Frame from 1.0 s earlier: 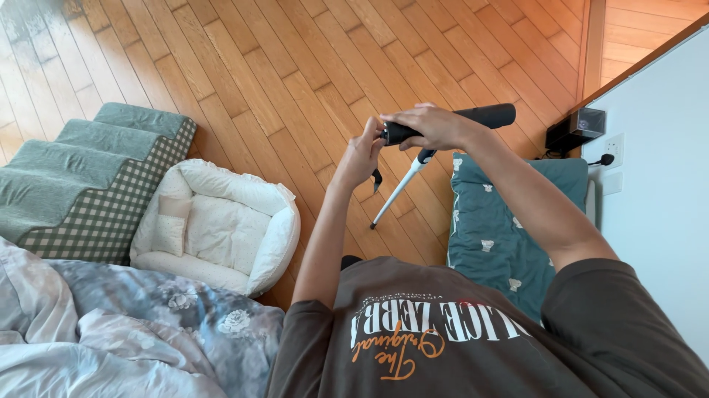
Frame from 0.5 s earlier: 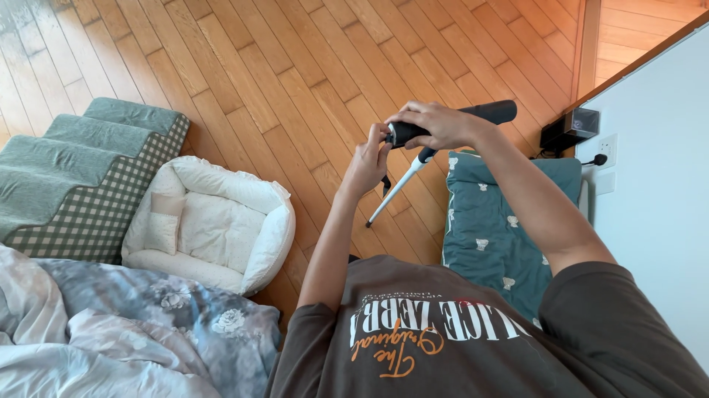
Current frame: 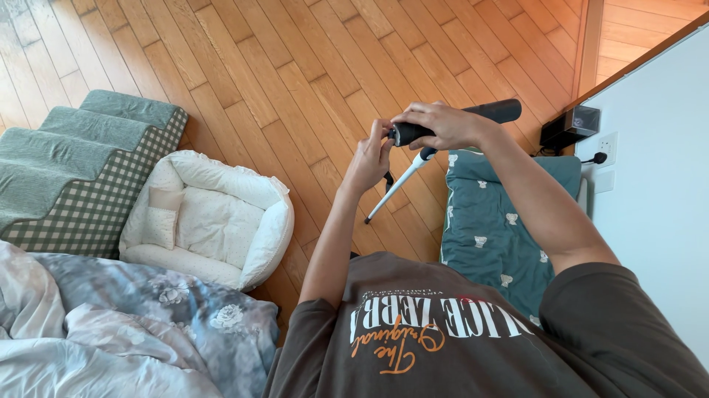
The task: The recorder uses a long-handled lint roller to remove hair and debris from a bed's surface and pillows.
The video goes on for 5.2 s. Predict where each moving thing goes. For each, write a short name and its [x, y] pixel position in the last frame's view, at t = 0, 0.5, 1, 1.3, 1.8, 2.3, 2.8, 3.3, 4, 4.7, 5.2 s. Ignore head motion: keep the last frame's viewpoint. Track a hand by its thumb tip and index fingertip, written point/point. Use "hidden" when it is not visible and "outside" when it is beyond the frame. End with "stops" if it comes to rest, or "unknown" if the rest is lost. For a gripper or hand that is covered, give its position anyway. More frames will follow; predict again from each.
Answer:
long-handled black lint roller: [427, 153] [428, 152] [430, 153] [424, 160] [410, 159] [402, 143] [396, 65] outside outside outside outside
crumpled black lint sheet scrap: [388, 180] [387, 180] [387, 181] [374, 190] [351, 185] [339, 134] [310, 93] outside outside outside outside
left hand: [392, 140]/[389, 126] [390, 141]/[386, 128] [392, 143]/[389, 132] [401, 159]/[385, 110] [376, 162]/[373, 130] [358, 121]/[345, 74] [318, 51]/[315, 67] outside outside outside outside
right hand: [410, 150]/[392, 121] [409, 150]/[389, 121] [410, 151]/[389, 121] [404, 151]/[385, 98] [467, 168]/[453, 161] [390, 154]/[389, 148] [379, 79]/[386, 66] outside outside outside outside

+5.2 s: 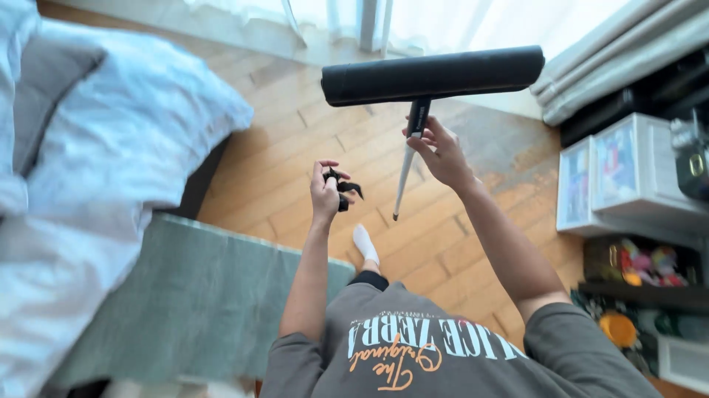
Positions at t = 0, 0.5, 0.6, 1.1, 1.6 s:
long-handled black lint roller: [419, 116] outside outside outside outside
crumpled black lint sheet scrap: [343, 188] [328, 29] [325, 2] outside outside
left hand: [331, 181]/[336, 166] [318, 19]/[324, 19] outside outside outside
right hand: [408, 140]/[410, 120] outside outside outside outside

